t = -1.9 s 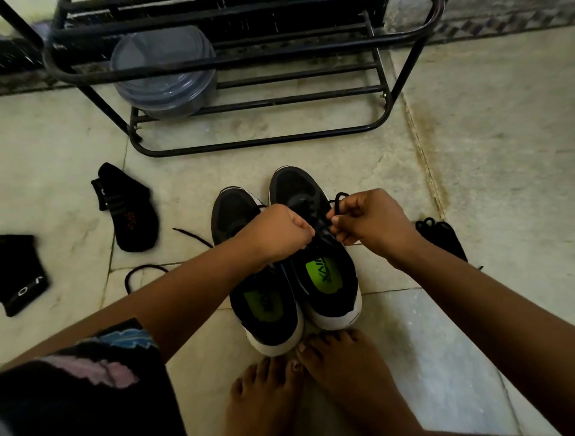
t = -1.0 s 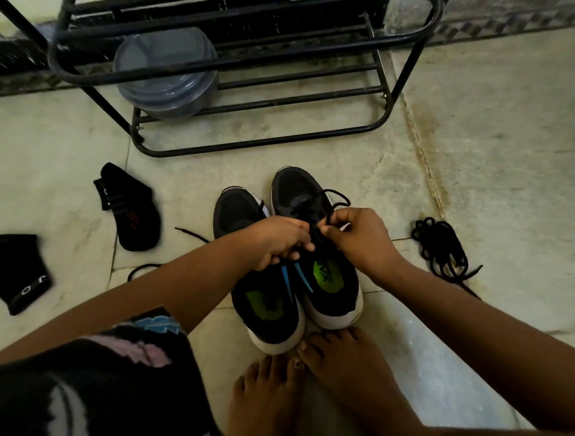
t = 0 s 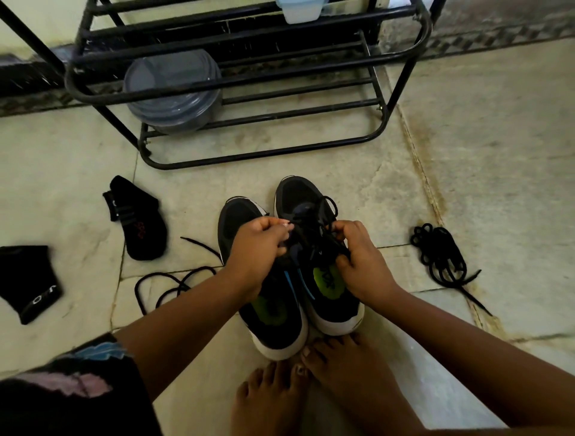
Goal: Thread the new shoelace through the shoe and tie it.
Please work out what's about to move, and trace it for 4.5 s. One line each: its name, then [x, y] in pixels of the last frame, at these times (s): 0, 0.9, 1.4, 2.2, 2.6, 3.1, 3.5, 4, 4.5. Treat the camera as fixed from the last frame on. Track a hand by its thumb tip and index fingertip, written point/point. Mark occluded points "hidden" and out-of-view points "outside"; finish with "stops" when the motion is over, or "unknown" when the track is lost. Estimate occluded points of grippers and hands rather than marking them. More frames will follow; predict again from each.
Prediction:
black shoelace: [314, 225] [301, 217] [299, 235] [302, 229] [312, 237] stops
left hand: [283, 221]/[292, 223] [271, 187]/[291, 198] [251, 200]/[258, 208] [233, 188]/[250, 190] [277, 363]/[280, 356] [289, 229]/[295, 225] [300, 240]/[304, 237] [302, 237]/[307, 238] [299, 238]/[302, 238]
right hand: [339, 253]/[329, 226] [339, 253]/[329, 224] [337, 255]/[328, 228] [332, 271]/[373, 297] [328, 275]/[336, 277] [312, 259]/[308, 250] [309, 260]/[313, 261] [312, 255]/[307, 253] [313, 256]/[310, 257]

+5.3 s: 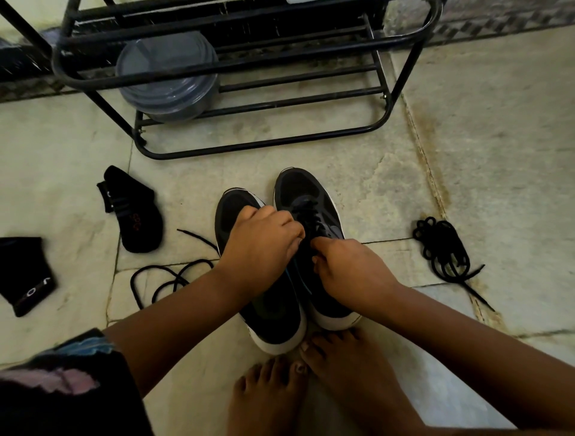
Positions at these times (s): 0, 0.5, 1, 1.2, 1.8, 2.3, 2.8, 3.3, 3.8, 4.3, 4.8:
black shoelace: [312, 226] [311, 226] [309, 230] [311, 230] [332, 238] [323, 234] [319, 250] [313, 237] [321, 230] [322, 222] [326, 221]
left hand: [302, 232]/[305, 228] [300, 234]/[308, 229] [302, 238]/[307, 235] [306, 247]/[301, 218] [311, 249]/[294, 207] [311, 251]/[292, 209] [310, 256]/[320, 225] [251, 220]/[220, 239] [304, 207]/[309, 190] [285, 193]/[295, 202] [290, 196]/[295, 197]
right hand: [312, 250]/[311, 253] [318, 244]/[308, 240] [312, 243]/[306, 249] [310, 243]/[307, 252] [330, 254]/[324, 251] [340, 275]/[350, 281] [321, 326]/[329, 340] [343, 268]/[349, 253] [336, 227]/[337, 245] [369, 234]/[369, 257] [379, 263]/[386, 275]

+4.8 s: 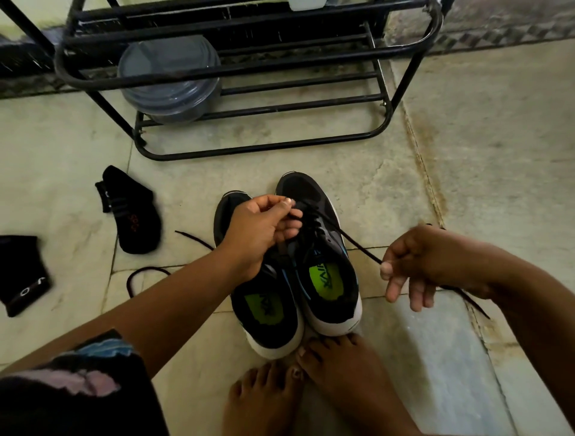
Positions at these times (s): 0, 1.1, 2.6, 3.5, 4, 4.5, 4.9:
black shoelace: [325, 226] [320, 225] [319, 226] [322, 226] [307, 246] [313, 242] [318, 225]
left hand: [290, 201]/[294, 202] [318, 250]/[321, 236] [321, 252]/[322, 247] [311, 240]/[315, 255] [242, 199]/[241, 208] [276, 230]/[262, 260] [328, 254]/[307, 227]
right hand: [377, 269]/[383, 281] [334, 235]/[330, 238] [323, 237]/[327, 243] [335, 250]/[327, 229] [341, 248]/[332, 225] [348, 251]/[339, 231] [332, 247]/[335, 232]

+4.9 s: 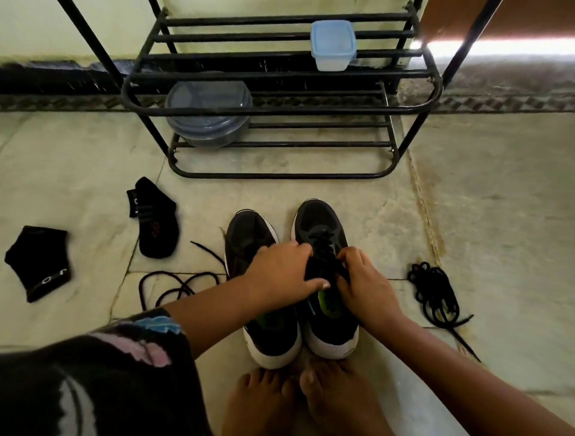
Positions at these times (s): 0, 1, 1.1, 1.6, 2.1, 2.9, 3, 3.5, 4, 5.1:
black shoelace: [323, 250] [318, 254] [318, 254] [320, 254] [328, 258] [325, 265] [321, 263] [327, 268] [328, 267] [324, 263]
left hand: [329, 277]/[312, 250] [289, 261]/[303, 258] [290, 259]/[301, 260] [310, 247]/[318, 254] [329, 265]/[329, 271] [320, 245]/[325, 253] [303, 262]/[311, 265] [328, 274]/[326, 275] [328, 281]/[323, 275] [318, 265]/[324, 260]
right hand: [333, 271]/[337, 258] [308, 277]/[325, 296] [299, 283]/[317, 297] [318, 281]/[319, 290] [333, 263]/[326, 268] [330, 272]/[323, 281] [331, 272]/[323, 280] [331, 272]/[321, 273] [328, 274]/[327, 280] [329, 268]/[324, 268]

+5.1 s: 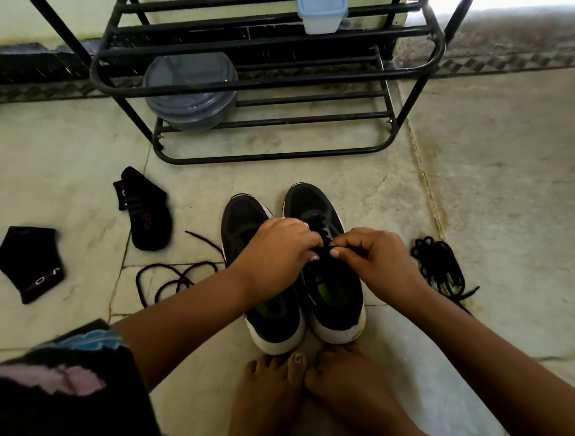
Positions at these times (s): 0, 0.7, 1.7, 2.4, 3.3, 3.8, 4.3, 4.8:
left hand: [318, 248]/[324, 242] [280, 239]/[282, 243] [286, 221]/[301, 235] [311, 234]/[302, 234] [306, 227]/[322, 243] [313, 240]/[330, 232] [321, 250]/[327, 244] [324, 247]/[321, 239]
right hand: [330, 250]/[324, 250] [371, 239]/[367, 244] [363, 209]/[359, 232] [333, 229]/[346, 221] [335, 225]/[332, 248] [334, 237]/[318, 242] [329, 243]/[334, 234] [326, 255]/[316, 248]

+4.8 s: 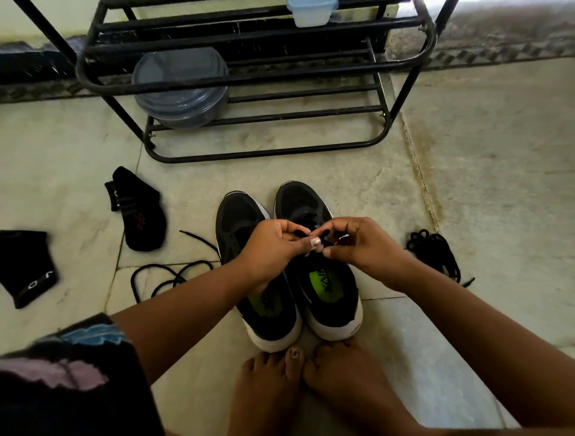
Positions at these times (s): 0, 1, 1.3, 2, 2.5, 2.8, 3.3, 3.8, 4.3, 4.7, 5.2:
black sneaker with white sole: [319, 262] [319, 262] [319, 262] [319, 262] [319, 262] [319, 262] [318, 253] [346, 233] [342, 225] stops
black sneaker with white sole: [258, 271] [258, 271] [258, 271] [258, 271] [258, 271] [258, 271] [258, 271] [258, 271] [269, 248] [274, 241] [274, 241]
black shoelace: [323, 238] [317, 241] [318, 242] [318, 238] [314, 240] [312, 236] [342, 216] stops
left hand: [320, 242]/[316, 234] [311, 244]/[314, 234] [315, 248]/[303, 234] [308, 239]/[323, 234] [303, 228]/[299, 234] [276, 227]/[272, 231] [313, 265]/[290, 240] [316, 236]/[291, 202] [259, 254]/[251, 248] [157, 287]/[154, 274] [170, 283]/[167, 287]
right hand: [321, 250]/[311, 243] [325, 236]/[317, 242] [319, 244]/[314, 244] [317, 240]/[322, 236] [325, 227]/[337, 227] [335, 234]/[350, 239] [334, 255]/[330, 225] [348, 230]/[354, 202] [282, 249]/[269, 221] [196, 245]/[197, 224] [206, 254]/[203, 261]

